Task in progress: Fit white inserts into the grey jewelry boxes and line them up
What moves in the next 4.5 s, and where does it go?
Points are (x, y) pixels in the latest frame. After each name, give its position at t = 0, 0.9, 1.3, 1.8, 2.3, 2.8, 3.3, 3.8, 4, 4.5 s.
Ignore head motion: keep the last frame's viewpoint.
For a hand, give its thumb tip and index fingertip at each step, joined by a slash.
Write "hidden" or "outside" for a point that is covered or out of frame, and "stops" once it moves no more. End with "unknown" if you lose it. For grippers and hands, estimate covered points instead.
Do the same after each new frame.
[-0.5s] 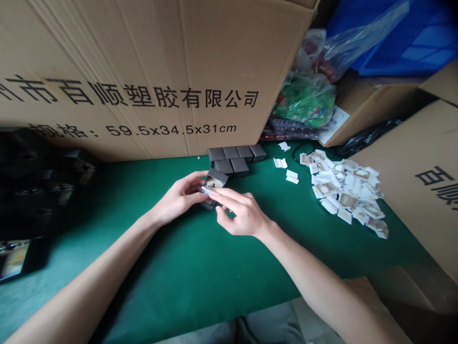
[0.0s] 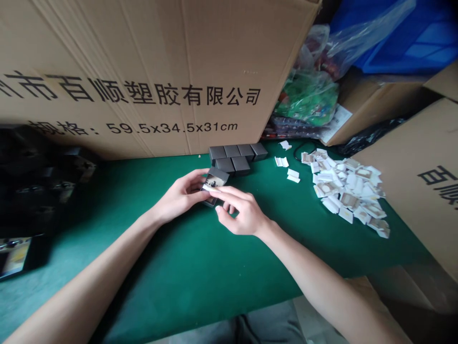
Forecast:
right hand: (220, 209)/(208, 194) (218, 211)/(206, 195) (223, 203)/(214, 195) (221, 202)/(211, 196) (221, 201)/(209, 192) (220, 202)/(208, 194) (220, 203)/(209, 194) (227, 193)/(222, 193) (222, 194)/(217, 191) (218, 193)/(218, 190)

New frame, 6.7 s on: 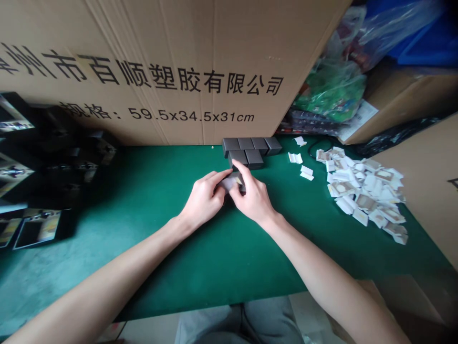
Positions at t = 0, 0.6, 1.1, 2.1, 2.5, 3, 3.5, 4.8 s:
right hand: (236, 183)/(233, 161) (237, 184)/(232, 164) (237, 181)/(230, 164) (238, 181)/(230, 167) (237, 183)/(230, 164) (238, 183)/(228, 169) (238, 182)/(231, 168) (238, 184)/(229, 164)

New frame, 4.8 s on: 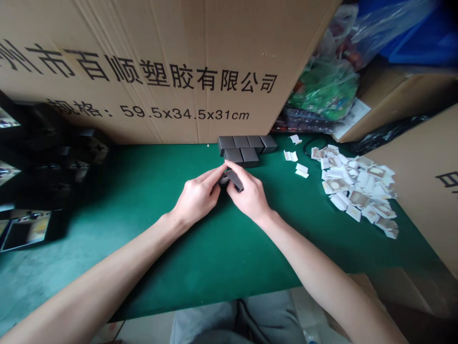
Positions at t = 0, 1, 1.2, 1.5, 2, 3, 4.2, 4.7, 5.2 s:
right hand: (233, 182)/(224, 162) (233, 180)/(226, 171) stops

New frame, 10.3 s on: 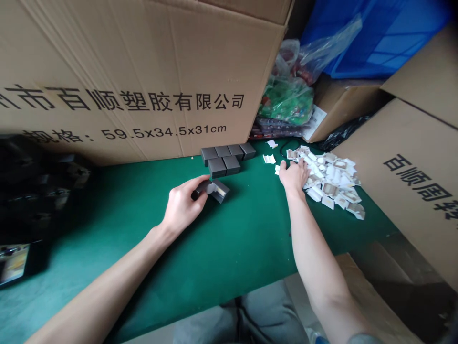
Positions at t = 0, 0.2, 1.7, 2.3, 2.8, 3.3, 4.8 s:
grey hinged jewelry box: (212, 189) (213, 189) (211, 190) (207, 184) (207, 184) (207, 184) (206, 177)
white folded insert: (211, 188) (212, 188) (211, 188) (207, 183) (207, 183) (207, 183) (204, 176)
white folded insert: hidden hidden (255, 158) (231, 170) (235, 168) (236, 173) (227, 171)
left hand: (203, 191)/(209, 178) (203, 192)/(210, 179) (202, 192)/(209, 178) (200, 188)/(204, 175) (199, 189)/(204, 175) (200, 188)/(204, 175) (199, 180)/(196, 166)
right hand: (284, 163)/(287, 164) (283, 163)/(286, 165) (256, 160)/(256, 159) (242, 170)/(236, 169) (240, 173)/(239, 159) (238, 176)/(237, 168) (236, 176)/(231, 169)

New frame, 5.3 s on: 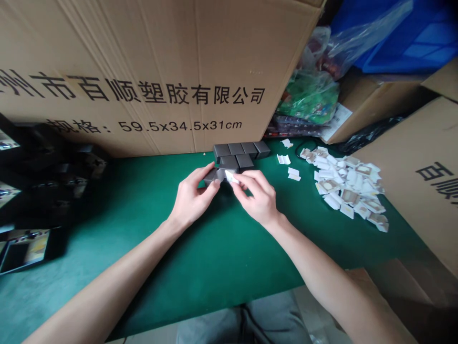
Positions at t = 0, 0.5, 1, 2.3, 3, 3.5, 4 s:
right hand: (237, 184)/(231, 177) (236, 183)/(231, 168) (233, 185)/(226, 170) (234, 188)/(223, 181) (232, 186)/(224, 180) (231, 186)/(225, 183) (232, 183)/(231, 169)

